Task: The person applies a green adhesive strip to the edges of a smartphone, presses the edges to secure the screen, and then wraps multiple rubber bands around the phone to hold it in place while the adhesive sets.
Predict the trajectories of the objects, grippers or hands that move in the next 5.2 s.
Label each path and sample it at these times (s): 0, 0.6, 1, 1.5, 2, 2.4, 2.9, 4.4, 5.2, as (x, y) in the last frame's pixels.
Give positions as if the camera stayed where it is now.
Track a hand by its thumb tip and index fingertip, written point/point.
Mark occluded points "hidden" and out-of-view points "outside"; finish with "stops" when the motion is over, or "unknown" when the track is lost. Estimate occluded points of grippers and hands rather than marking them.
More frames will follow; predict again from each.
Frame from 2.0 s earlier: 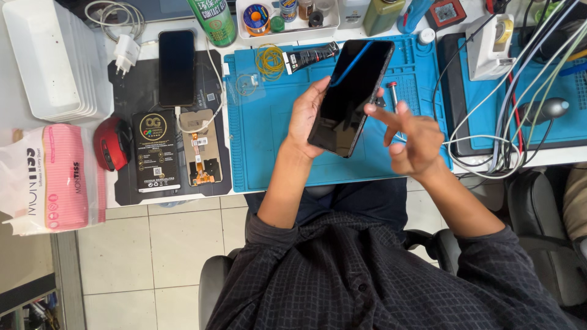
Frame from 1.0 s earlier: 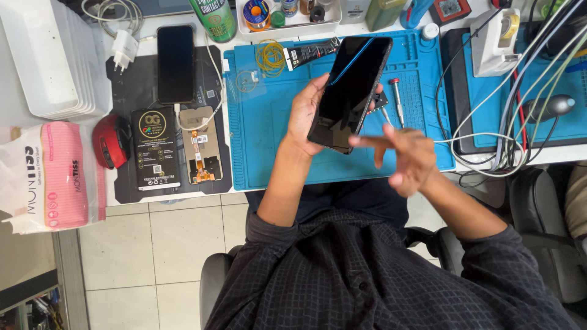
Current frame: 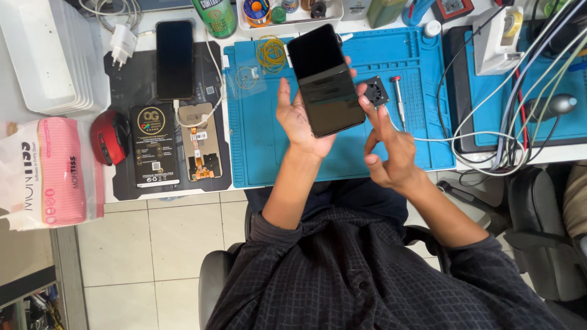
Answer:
black smartphone: (326, 81) (303, 94) (291, 99) (292, 96) (300, 96) (304, 97) (302, 98) (306, 95) (310, 86)
left hand: (284, 77)/(332, 55) (271, 110)/(287, 70) (263, 122)/(279, 76) (261, 110)/(280, 71) (269, 109)/(289, 72) (271, 106)/(293, 71) (270, 108)/(290, 71) (270, 108)/(296, 68) (279, 92)/(304, 60)
right hand: (365, 154)/(383, 104) (349, 153)/(404, 108) (340, 161)/(394, 114) (349, 179)/(387, 132) (360, 158)/(396, 114) (369, 145)/(403, 104) (353, 168)/(384, 124) (340, 173)/(367, 131) (334, 194)/(352, 158)

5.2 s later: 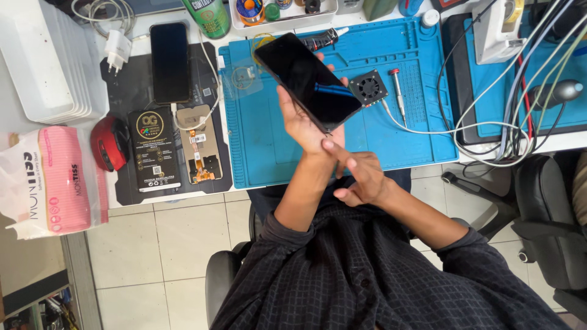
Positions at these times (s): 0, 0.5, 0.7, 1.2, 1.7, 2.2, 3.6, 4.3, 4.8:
black smartphone: (308, 82) (355, 86) (362, 89) (364, 94) (366, 97) (366, 97) (365, 94) (367, 105) (367, 104)
left hand: (277, 89)/(301, 55) (340, 76)/(379, 90) (346, 78)/(379, 93) (346, 85)/(379, 90) (349, 88)/(381, 85) (344, 88)/(388, 83) (318, 97)/(378, 86) (327, 106)/(375, 99) (327, 108)/(373, 87)
right hand: (335, 191)/(351, 155) (343, 188)/(341, 160) (348, 184)/(339, 153) (349, 192)/(354, 149) (371, 149)/(378, 97) (392, 134)/(407, 87) (392, 128)/(399, 77) (377, 151)/(371, 99) (387, 131)/(398, 66)

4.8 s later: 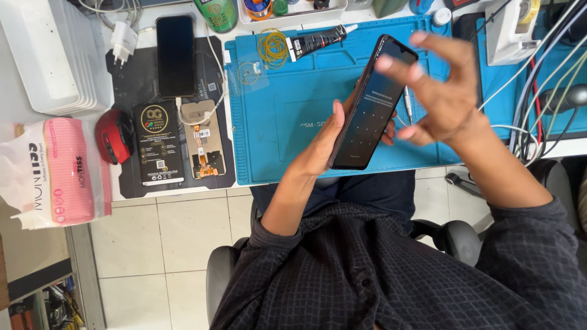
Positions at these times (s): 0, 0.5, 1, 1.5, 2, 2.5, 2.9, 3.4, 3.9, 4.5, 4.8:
black smartphone: (372, 103) (371, 110) (374, 108) (376, 114) (375, 114) (377, 120) (377, 122) (374, 132) (368, 122) (364, 121) (363, 120)
left hand: (332, 106)/(379, 85) (341, 109)/(365, 66) (334, 110)/(390, 110) (327, 118)/(368, 80) (317, 118)/(364, 72) (334, 124)/(370, 82) (346, 126)/(377, 75) (334, 127)/(387, 97) (340, 135)/(380, 85) (337, 136)/(374, 82) (334, 134)/(375, 88)
right hand: (393, 131)/(405, 64) (400, 120)/(411, 56) (397, 134)/(406, 78) (380, 184)/(370, 135) (388, 175)/(382, 111) (394, 145)/(403, 77) (407, 112)/(424, 46) (383, 170)/(407, 120) (358, 161)/(393, 112) (371, 153)/(408, 97) (361, 180)/(388, 127)

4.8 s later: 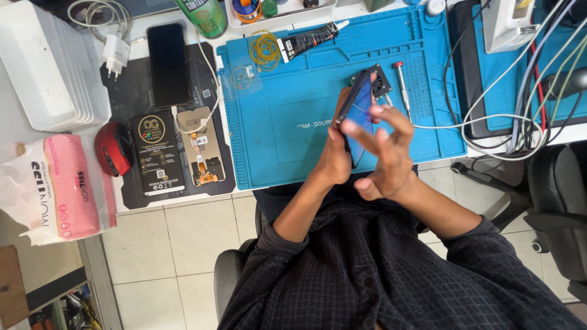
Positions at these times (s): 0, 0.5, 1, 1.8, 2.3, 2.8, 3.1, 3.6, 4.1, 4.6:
black smartphone: (356, 119) (355, 118) (357, 119) (357, 123) (356, 127) (352, 128) (358, 132) (361, 135) (360, 135) (352, 125)
left hand: (326, 135)/(368, 85) (323, 129)/(368, 83) (326, 129)/(368, 90) (316, 122)/(377, 117) (309, 116)/(366, 101) (290, 114)/(355, 101) (295, 115)/(374, 128) (297, 112)/(383, 115) (300, 106)/(384, 114) (293, 101)/(370, 111)
right hand: (354, 180)/(378, 126) (352, 185)/(375, 125) (357, 175)/(376, 115) (361, 158)/(376, 98) (350, 169)/(343, 103) (357, 200)/(339, 140) (364, 173)/(346, 104) (385, 127)/(379, 45) (370, 141)/(358, 63) (352, 143)/(352, 64)

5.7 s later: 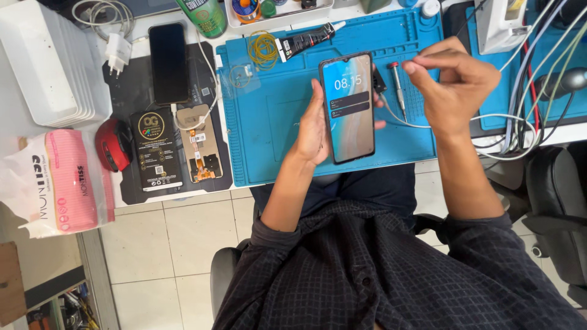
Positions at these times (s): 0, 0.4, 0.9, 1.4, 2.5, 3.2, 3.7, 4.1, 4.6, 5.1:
black smartphone: (349, 108) (327, 99) (324, 115) (324, 130) (330, 121) stops
left hand: (310, 81)/(366, 74) (283, 93)/(324, 72) (276, 119)/(290, 83) (316, 157)/(280, 101) (289, 94)/(270, 70) (258, 42)/(245, 8) (255, 31)/(243, 6) (255, 29)/(250, 3) (257, 33)/(249, 11) (251, 32)/outside
right hand: (407, 64)/(420, 57) (393, 57)/(394, 58) (400, 53)/(397, 60) (405, 54)/(398, 54) (384, 59)/(389, 63) (376, 65)/(386, 53) (390, 49)/(382, 44) (373, 48)/(369, 36) (361, 60)/(356, 51) (362, 63)/(357, 55)

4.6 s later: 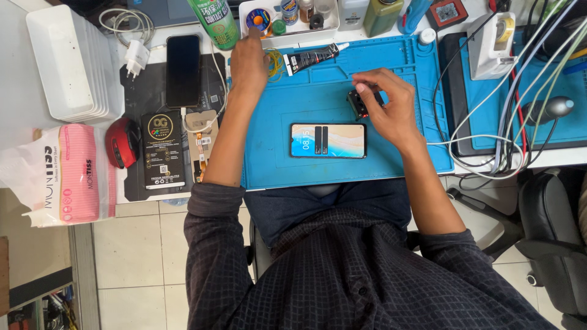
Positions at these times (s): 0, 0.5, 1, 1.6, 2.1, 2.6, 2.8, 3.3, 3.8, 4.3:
bunch of yellow rubber bands: (274, 64) (273, 63) (272, 64) (272, 61) (293, 55) (322, 94) (319, 99) stops
left hand: (263, 57)/(258, 36) (258, 55)/(255, 27) (255, 56)/(254, 36) (264, 52)/(254, 23) (291, 57)/(293, 19) (321, 91)/(324, 63) (315, 93)/(313, 80) (302, 97)/(299, 87) (309, 89)/(305, 88) (300, 165)/(293, 102)
right hand: (359, 84)/(355, 76) (360, 87)/(356, 79) (362, 87)/(359, 78) (366, 84)/(363, 75) (359, 81)/(356, 72) (331, 98)/(322, 65) (333, 95)/(326, 74) (331, 93)/(330, 79) (320, 94)/(321, 73) (355, 76)/(344, 56)

